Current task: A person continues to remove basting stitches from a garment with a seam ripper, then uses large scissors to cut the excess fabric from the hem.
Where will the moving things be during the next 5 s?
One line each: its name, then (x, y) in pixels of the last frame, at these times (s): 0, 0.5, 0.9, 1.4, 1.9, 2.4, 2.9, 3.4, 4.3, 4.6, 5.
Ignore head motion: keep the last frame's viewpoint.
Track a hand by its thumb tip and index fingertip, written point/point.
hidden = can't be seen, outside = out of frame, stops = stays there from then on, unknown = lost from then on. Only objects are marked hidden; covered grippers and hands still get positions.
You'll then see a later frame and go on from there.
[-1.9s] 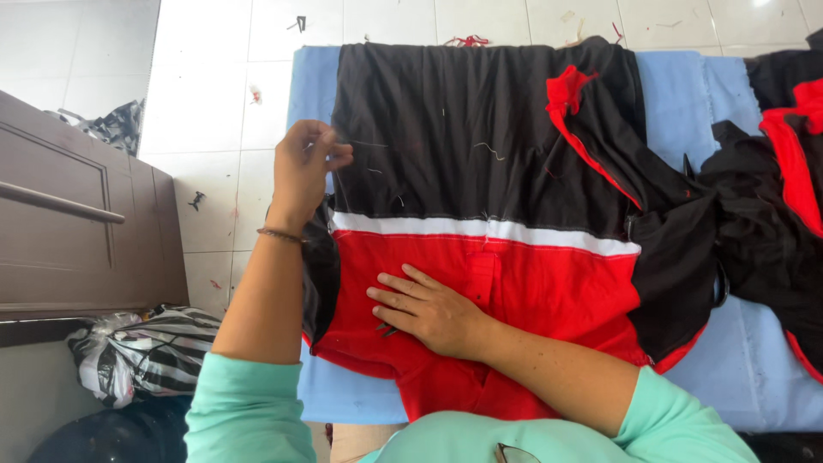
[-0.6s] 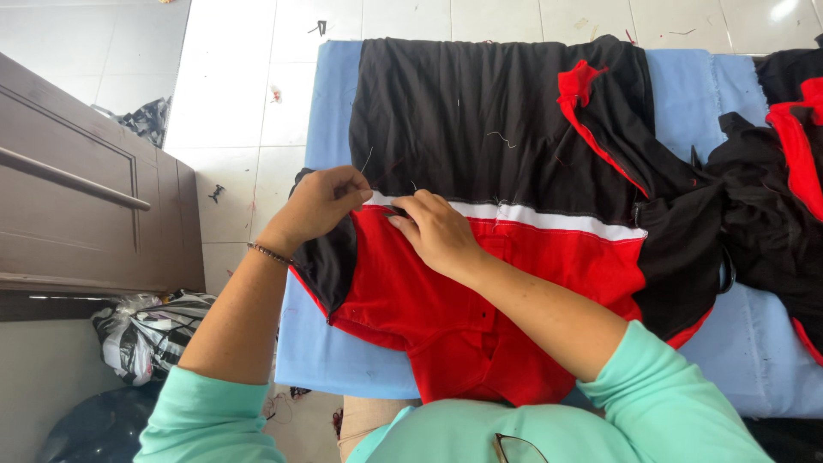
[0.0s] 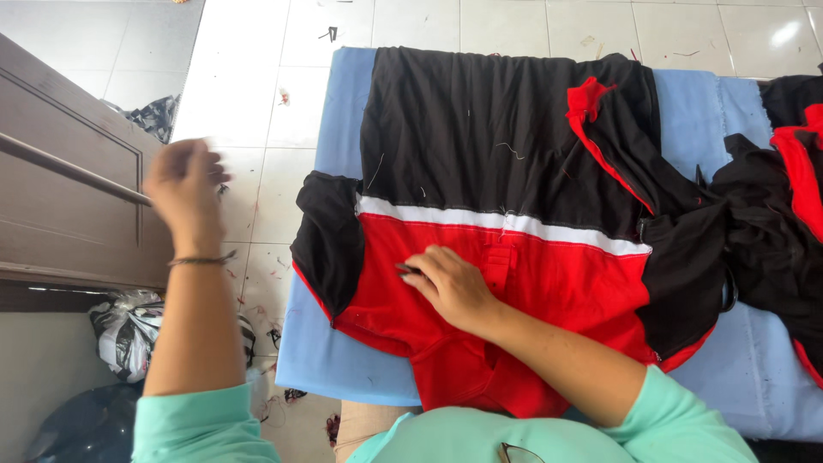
small black thread snips: (410, 270) (417, 286) (419, 285) (421, 285) (421, 287) (422, 288) (422, 288) (421, 287) (423, 289) stops
tangle of white thread: hidden hidden hidden hidden hidden (157, 194) hidden hidden (180, 198) (203, 235) (171, 214)
left hand: (210, 151)/(211, 147) (381, 174)/(373, 167) (328, 128)/(325, 131) (328, 119)/(331, 125) (103, 163)/(113, 167) (164, 181)/(144, 158) (205, 202)/(174, 149) (166, 197)/(158, 137) (203, 196)/(166, 164) (195, 242)/(186, 177) (191, 229)/(142, 176)
right hand: (408, 278)/(410, 267) (413, 291)/(416, 277) (415, 291)/(418, 279) (418, 289)/(418, 275) (417, 291)/(419, 279) (418, 296)/(419, 280) (418, 297)/(419, 280) (417, 295)/(419, 279) (418, 296)/(418, 280) stops

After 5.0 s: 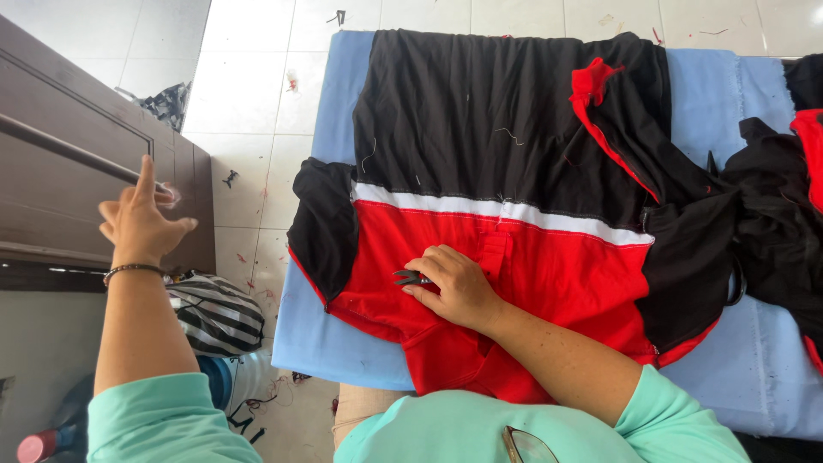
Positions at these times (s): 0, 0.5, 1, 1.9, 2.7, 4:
small black thread snips: (413, 278) (416, 277) (419, 287) (211, 256) (382, 294) (683, 182)
tangle of white thread: (168, 195) (195, 238) (224, 243) hidden hidden hidden
left hand: (189, 211)/(140, 158) (167, 199)/(155, 179) (218, 238)/(202, 206) outside (246, 312)/(242, 305) (513, 206)/(512, 191)
right hand: (405, 286)/(409, 269) (407, 286)/(410, 270) (406, 281)/(395, 279) (212, 269)/(198, 254) (378, 295)/(367, 292) (657, 180)/(679, 165)

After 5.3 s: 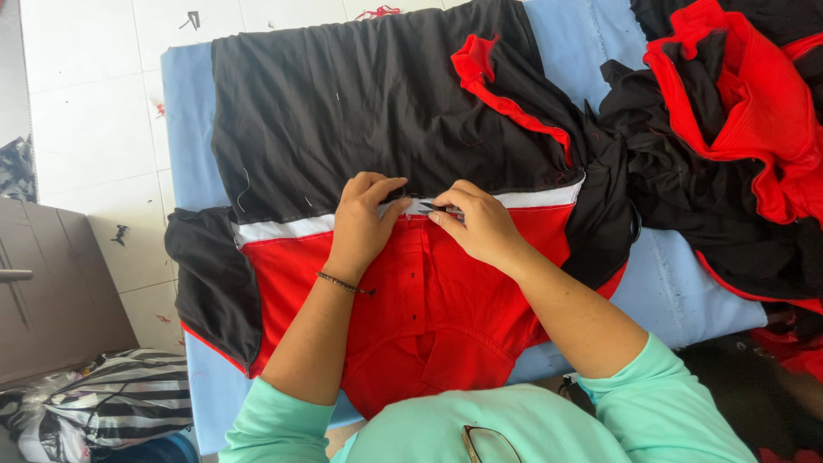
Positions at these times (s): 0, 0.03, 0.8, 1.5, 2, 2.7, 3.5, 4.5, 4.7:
small black thread snips: (444, 208) (443, 208) (425, 190) (442, 205) (473, 183) (537, 156) (529, 154) (526, 160) (523, 158)
left hand: (402, 196)/(401, 188) (405, 199)/(403, 188) (401, 183)/(400, 186) (367, 157)/(371, 159) (388, 177)/(389, 177) (473, 142)/(471, 142) (224, 207)/(222, 203) (316, 200)/(313, 201) (283, 198)/(282, 201)
right hand: (435, 216)/(435, 206) (436, 216)/(435, 206) (419, 195)/(417, 192) (434, 210)/(432, 205) (458, 185)/(460, 177) (536, 133)/(532, 130) (527, 134)/(527, 130) (520, 140)/(521, 136) (519, 140)/(519, 137)

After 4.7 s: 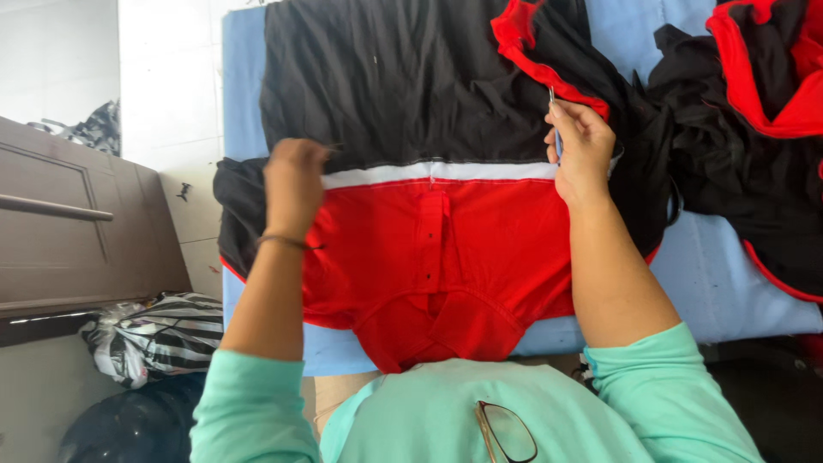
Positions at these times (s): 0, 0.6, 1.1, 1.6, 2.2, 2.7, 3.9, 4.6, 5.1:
small black thread snips: (556, 126) (507, 123) (487, 271) (470, 317) (420, 258) (401, 254) (396, 263) (424, 276) (429, 281)
left hand: (316, 151)/(315, 154) (142, 338)/(144, 343) (429, 322)/(418, 298) (407, 310)/(397, 294) (372, 272)/(382, 253) (374, 276)/(383, 258) (390, 284)/(381, 262) (375, 294)/(378, 257) (374, 292)/(382, 262)
right hand: (552, 106)/(553, 103) (501, 140)/(503, 126) (469, 275)/(468, 268) (456, 325)/(453, 308) (415, 266)/(413, 249) (402, 261)/(402, 250) (397, 273)/(397, 259) (401, 277)/(400, 281) (402, 278)/(403, 281)

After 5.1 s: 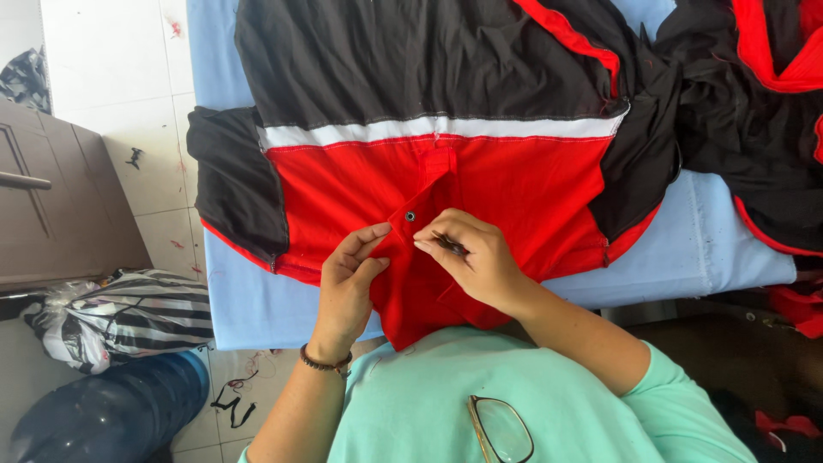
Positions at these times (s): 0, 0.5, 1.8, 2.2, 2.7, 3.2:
small black thread snips: (450, 244) (417, 236) (502, 263) (476, 291) (450, 318) (451, 316)
left hand: (382, 259)/(388, 228) (382, 260)/(386, 228) (430, 298)/(439, 292) (442, 326)/(442, 321) (414, 258)/(408, 253) (404, 245)/(399, 248)
right hand: (421, 242)/(421, 245) (419, 246)/(416, 227) (465, 292)/(466, 296) (474, 301)/(463, 282) (440, 330)/(428, 300) (445, 325)/(431, 301)

